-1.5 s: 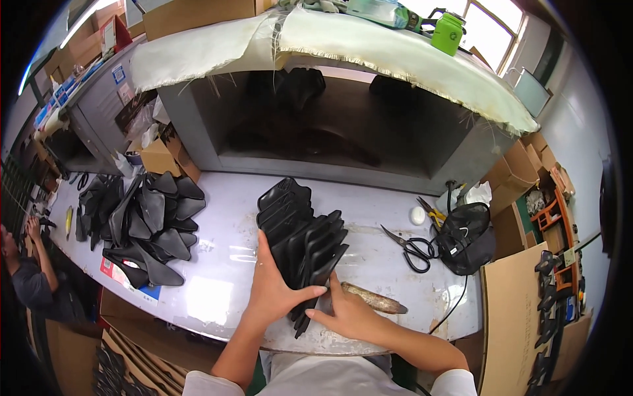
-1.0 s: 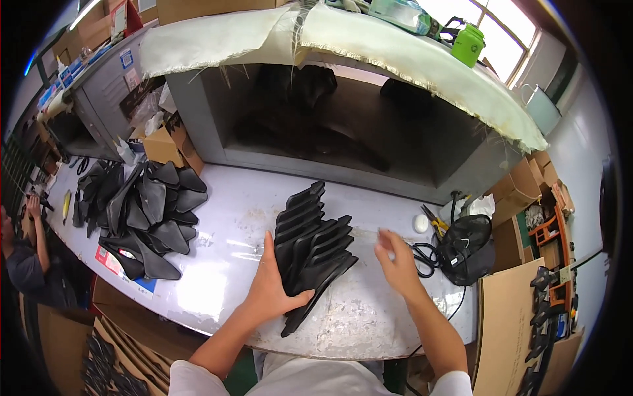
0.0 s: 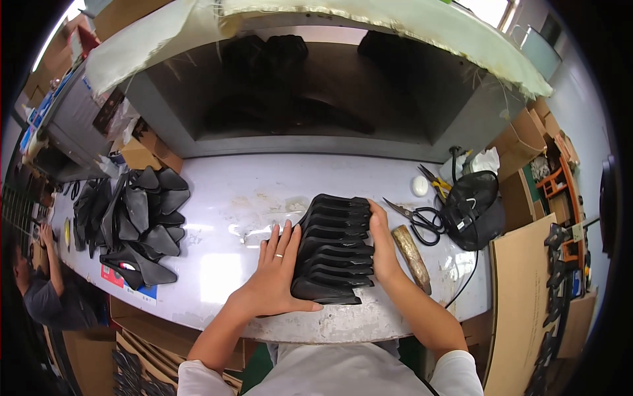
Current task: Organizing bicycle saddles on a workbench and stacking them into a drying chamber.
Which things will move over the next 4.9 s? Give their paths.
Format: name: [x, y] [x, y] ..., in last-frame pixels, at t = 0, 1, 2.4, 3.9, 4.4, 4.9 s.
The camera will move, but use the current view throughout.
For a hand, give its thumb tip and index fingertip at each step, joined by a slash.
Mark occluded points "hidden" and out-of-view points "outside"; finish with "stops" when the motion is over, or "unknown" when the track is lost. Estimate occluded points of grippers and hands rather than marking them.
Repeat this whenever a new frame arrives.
stack of black bicycle saddles: [333, 249] [328, 252] [336, 257] [405, 109] [387, 105] hidden
right hand: [373, 216]/[361, 202] [358, 225]/[354, 201] [367, 308]/[373, 223] [433, 115]/[428, 119] [418, 125]/[412, 123] [527, 280]/[525, 276]

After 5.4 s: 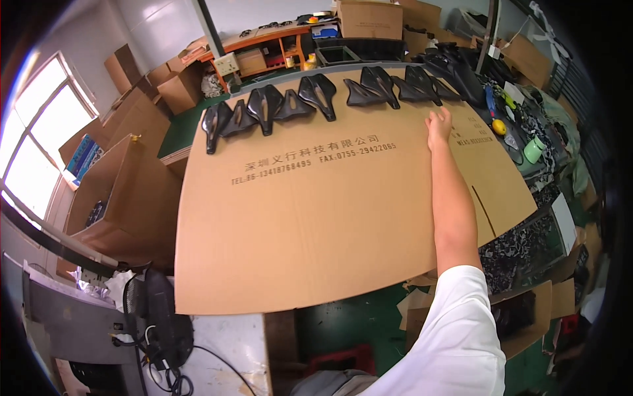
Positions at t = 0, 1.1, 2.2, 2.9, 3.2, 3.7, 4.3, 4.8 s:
stack of black bicycle saddles: [442, 91] [430, 87] [401, 75] [355, 90] [367, 77] [369, 85] [299, 100] [250, 100]
left hand: outside outside [302, 209]/[283, 187] [305, 208]/[286, 188] [312, 205]/[294, 185] [309, 207]/[291, 188] [307, 207]/[289, 188] [299, 213]/[285, 189]
right hand: [432, 111]/[442, 108] [466, 99]/[465, 103] [422, 86]/[418, 85] [373, 95]/[376, 106] [385, 82]/[389, 94] [378, 82]/[386, 92] [317, 99]/[319, 112] [269, 100]/[260, 93]

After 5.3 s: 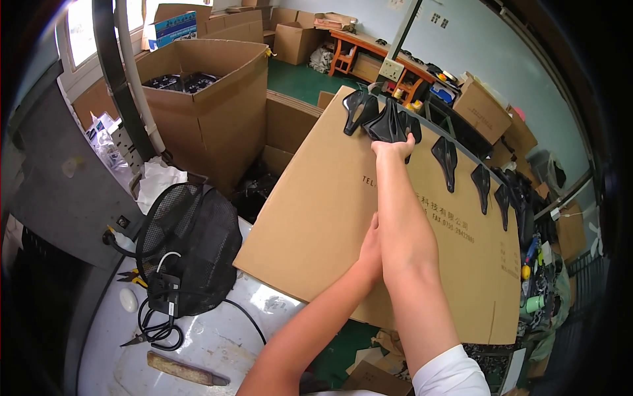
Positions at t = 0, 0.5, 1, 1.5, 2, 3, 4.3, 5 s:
stack of black bicycle saddles: [389, 124] [398, 132] [427, 220] [422, 213] [425, 217] [429, 217] [440, 218] [447, 210]
small stack of black bicycle saddles: [502, 201] [502, 201] [502, 201] [502, 201] [502, 201] [488, 172] [421, 131] [360, 99]
left hand: [406, 235]/[407, 214] [400, 233]/[403, 212] [419, 250]/[397, 195] [412, 243]/[401, 200] [402, 244]/[399, 204] [409, 244]/[406, 208] [415, 240]/[416, 212] [410, 241]/[412, 217]
right hand: [409, 133]/[400, 122] [418, 137]/[413, 135] [455, 241]/[449, 205] [439, 224]/[456, 182] [510, 227]/[515, 227] [483, 190]/[491, 186] [414, 153]/[426, 128] [350, 124]/[364, 101]

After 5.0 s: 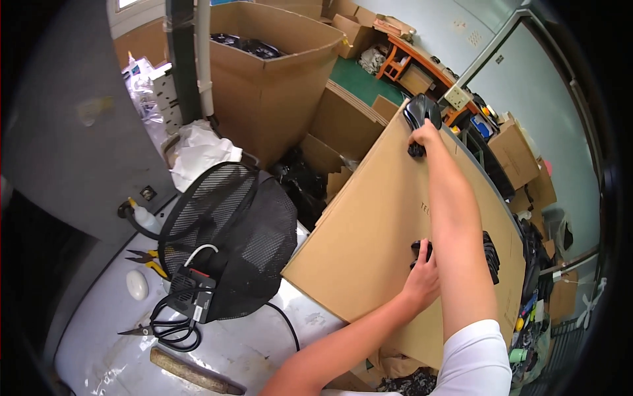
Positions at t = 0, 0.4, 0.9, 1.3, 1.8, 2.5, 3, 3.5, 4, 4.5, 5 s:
stack of black bicycle saddles: [487, 257] [478, 265] [468, 275] [462, 277] outside hidden hidden outside hidden hidden hidden
small stack of black bicycle saddles: [422, 119] [484, 187] [488, 314] [490, 307] [404, 363] outside outside hidden hidden hidden hidden
left hand: [446, 276]/[454, 254] [455, 275]/[467, 255] [440, 269]/[455, 240] [427, 290]/[426, 269] outside/[142, 368] outside outside outside/[95, 394] outside/[88, 391] outside outside
right hand: [407, 140]/[425, 121] [492, 220]/[492, 188] [469, 351]/[488, 324] [473, 339]/[489, 313] [384, 373]/[402, 311] outside/[125, 388] [124, 365]/[117, 349] [70, 342]/[78, 340] [73, 342]/[71, 332] [68, 346]/[73, 331] [75, 347]/[75, 329]

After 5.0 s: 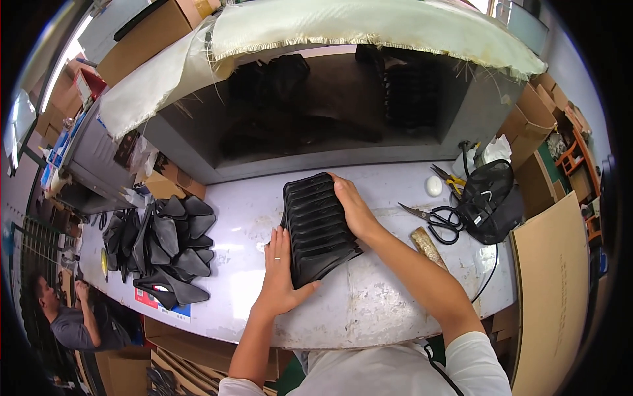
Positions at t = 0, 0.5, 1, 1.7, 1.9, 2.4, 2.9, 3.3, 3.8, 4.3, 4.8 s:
stack of black bicycle saddles: [316, 230] [320, 227] [331, 235] [343, 217] [349, 127] [353, 94] [346, 80] [369, 77] stops
left hand: [318, 284]/[283, 231] [318, 278]/[284, 219] [324, 248]/[334, 245] [340, 265]/[353, 256] [344, 139]/[363, 144] [342, 65]/[348, 66] [332, 63]/[335, 69] [299, 203]/[307, 198] [261, 292]/[261, 289] [263, 290]/[261, 286] unknown
right hand: [338, 182]/[330, 175] [343, 183]/[330, 178] [372, 223]/[356, 214] [362, 279]/[358, 233] [370, 150]/[356, 139] [364, 77]/[357, 87] [357, 169]/[360, 142] [384, 220]/[386, 209] [489, 321]/[485, 325] [360, 370]/[363, 366] [376, 366]/[378, 363]

